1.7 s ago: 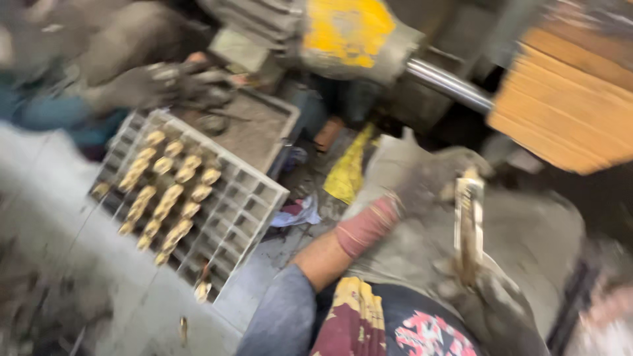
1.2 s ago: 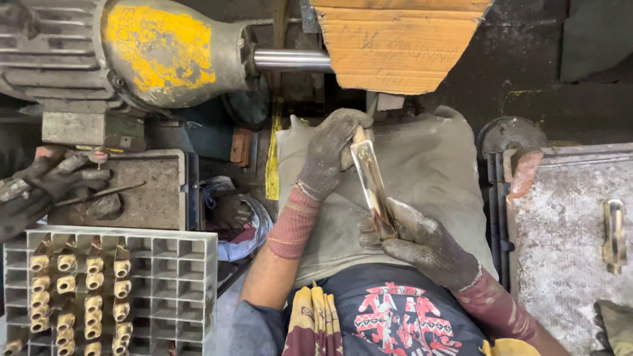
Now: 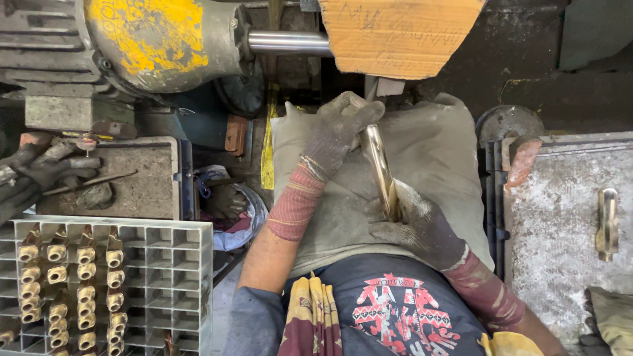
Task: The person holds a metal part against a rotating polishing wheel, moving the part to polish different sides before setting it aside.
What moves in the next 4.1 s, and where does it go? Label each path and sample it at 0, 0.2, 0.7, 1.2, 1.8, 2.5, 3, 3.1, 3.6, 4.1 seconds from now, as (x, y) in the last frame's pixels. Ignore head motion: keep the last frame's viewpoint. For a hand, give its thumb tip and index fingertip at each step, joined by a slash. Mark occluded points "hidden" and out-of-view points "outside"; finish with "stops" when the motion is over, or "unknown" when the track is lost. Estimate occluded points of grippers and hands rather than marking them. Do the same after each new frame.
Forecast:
shiny brass faucet spout: (381, 170) (379, 171) (382, 174) (385, 177) (380, 182) (377, 184) (373, 184) (371, 186) (370, 201) (376, 177)
left hand: (375, 122)/(380, 107) (385, 114)/(372, 117) (374, 121)/(384, 104) (374, 126)/(384, 107) (376, 130)/(383, 122) (376, 126)/(383, 123) (370, 135)/(381, 115) (370, 137)/(382, 118) (381, 163)/(396, 143) (327, 203)/(333, 182)
right hand: (376, 231)/(376, 185) (377, 229)/(374, 191) (384, 233)/(372, 197) (387, 236)/(371, 200) (382, 238)/(360, 207) (379, 241)/(356, 210) (383, 228)/(362, 198) (388, 210)/(373, 181) (387, 188)/(382, 158) (400, 174)/(394, 141)

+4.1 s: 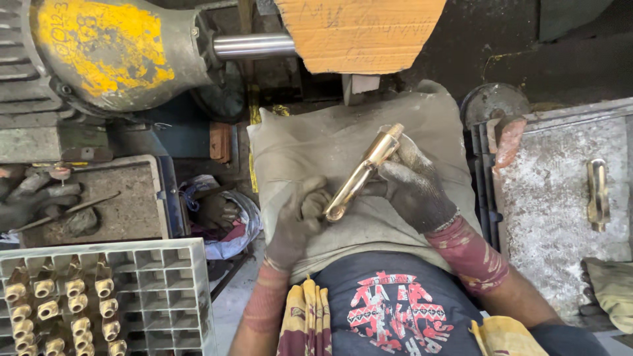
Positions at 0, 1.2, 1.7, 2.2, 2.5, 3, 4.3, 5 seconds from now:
shiny brass faucet spout: (363, 173) (374, 176) (350, 141) (350, 124) (350, 120) (352, 116) (346, 121) (344, 120)
left hand: (316, 203)/(321, 180) (345, 216)/(341, 199) (336, 154)/(328, 136) (337, 131)/(337, 115) (341, 121)/(341, 107) (342, 113)/(342, 102) (332, 117)/(335, 107) (321, 112)/(333, 109)
right hand: (386, 168)/(378, 134) (393, 159)/(408, 132) (382, 129)/(372, 116) (375, 105)/(357, 110) (374, 105)/(356, 111) (376, 103)/(357, 109) (371, 103)/(354, 110) (371, 101)/(353, 109)

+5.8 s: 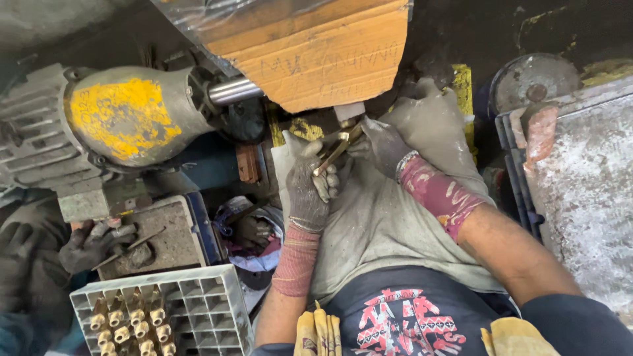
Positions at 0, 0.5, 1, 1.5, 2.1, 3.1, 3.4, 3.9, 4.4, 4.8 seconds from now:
shiny brass faucet spout: (338, 149) (339, 148) (337, 151) (354, 159) (369, 207) (366, 206) (365, 206) (366, 207) (365, 207) (362, 202)
left hand: (307, 153)/(321, 144) (308, 154)/(322, 143) (309, 155)/(321, 146) (331, 174)/(346, 171) (381, 260)/(378, 243) (376, 257)/(378, 243) (377, 259)/(378, 244) (377, 260)/(378, 240) (378, 260)/(377, 241) (375, 255)/(375, 237)
right hand: (365, 121)/(352, 130) (364, 123)/(352, 131) (366, 141)/(356, 121) (378, 124)/(367, 131) (381, 160)/(346, 168) (372, 154)/(343, 166) (372, 156)/(343, 166) (373, 156)/(343, 165) (371, 158)/(343, 165) (380, 149)/(340, 162)

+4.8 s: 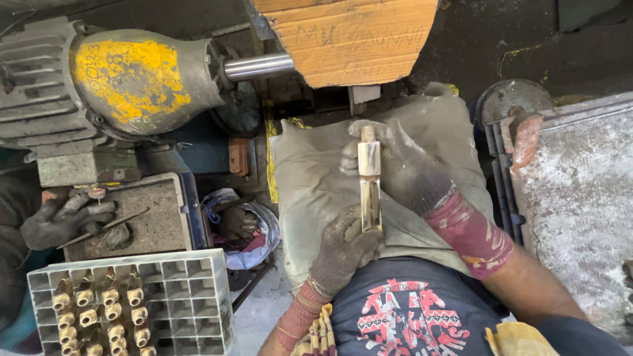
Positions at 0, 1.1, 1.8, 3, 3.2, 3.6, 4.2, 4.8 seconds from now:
shiny brass faucet spout: (370, 179) (372, 189) (381, 136) (381, 156) (396, 162) (379, 168) (365, 186) (391, 145)
left hand: (377, 233)/(377, 218) (315, 160)/(328, 151) (338, 105)/(374, 121) (318, 131)/(316, 117) (296, 147)/(293, 132) (293, 150)/(275, 132) (333, 129)/(354, 124) (346, 105)/(374, 120)
right hand: (396, 124)/(354, 138) (381, 208)/(370, 208) (384, 157)/(383, 133) (394, 178)/(391, 161) (400, 190)/(399, 173) (393, 211)/(386, 191) (397, 216)/(357, 204) (394, 168)/(398, 141)

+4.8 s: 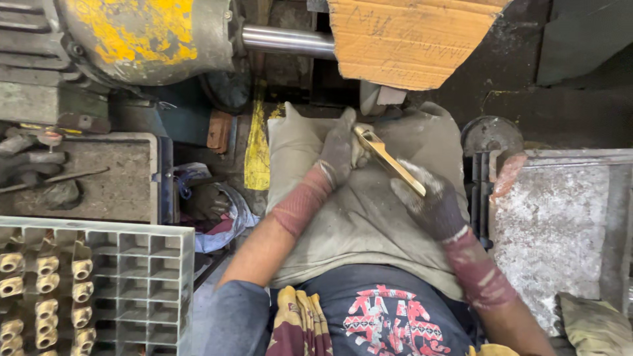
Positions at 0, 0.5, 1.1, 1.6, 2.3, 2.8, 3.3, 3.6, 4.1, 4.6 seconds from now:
shiny brass faucet spout: (389, 160) (387, 137) (382, 131) (385, 140) (369, 130) (372, 189) (386, 192) (384, 193) (376, 192) (365, 150)
left hand: (349, 108)/(373, 130) (349, 101)/(377, 125) (350, 104)/(371, 120) (351, 108)/(374, 124) (335, 103)/(351, 116) (363, 122)/(381, 132) (382, 125)/(396, 136) (383, 126)/(398, 136) (371, 121)/(386, 135) (338, 104)/(366, 125)
right hand: (392, 185)/(403, 160) (388, 149)/(393, 135) (388, 146)/(389, 133) (387, 150)/(392, 136) (381, 149)/(378, 137) (373, 255)/(368, 203) (385, 256)/(376, 213) (376, 262)/(375, 222) (381, 241)/(363, 219) (376, 162)/(359, 159)

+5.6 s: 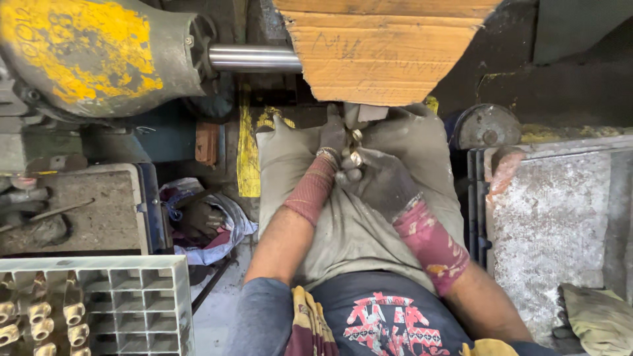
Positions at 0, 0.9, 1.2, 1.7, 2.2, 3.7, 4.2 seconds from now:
shiny brass faucet spout: (355, 147) (365, 211) (367, 212) (372, 208) (380, 214) (370, 140) (362, 126)
left hand: (331, 103)/(354, 114) (356, 135)/(376, 140) (357, 134)/(377, 141) (361, 136)/(379, 141) (376, 155)/(384, 150) (323, 97)/(372, 110) (324, 96)/(357, 109)
right hand: (356, 159)/(346, 158) (367, 263)/(357, 250) (368, 266)/(355, 248) (371, 264)/(364, 247) (385, 259)/(390, 223) (368, 162)/(364, 145) (366, 150)/(364, 136)

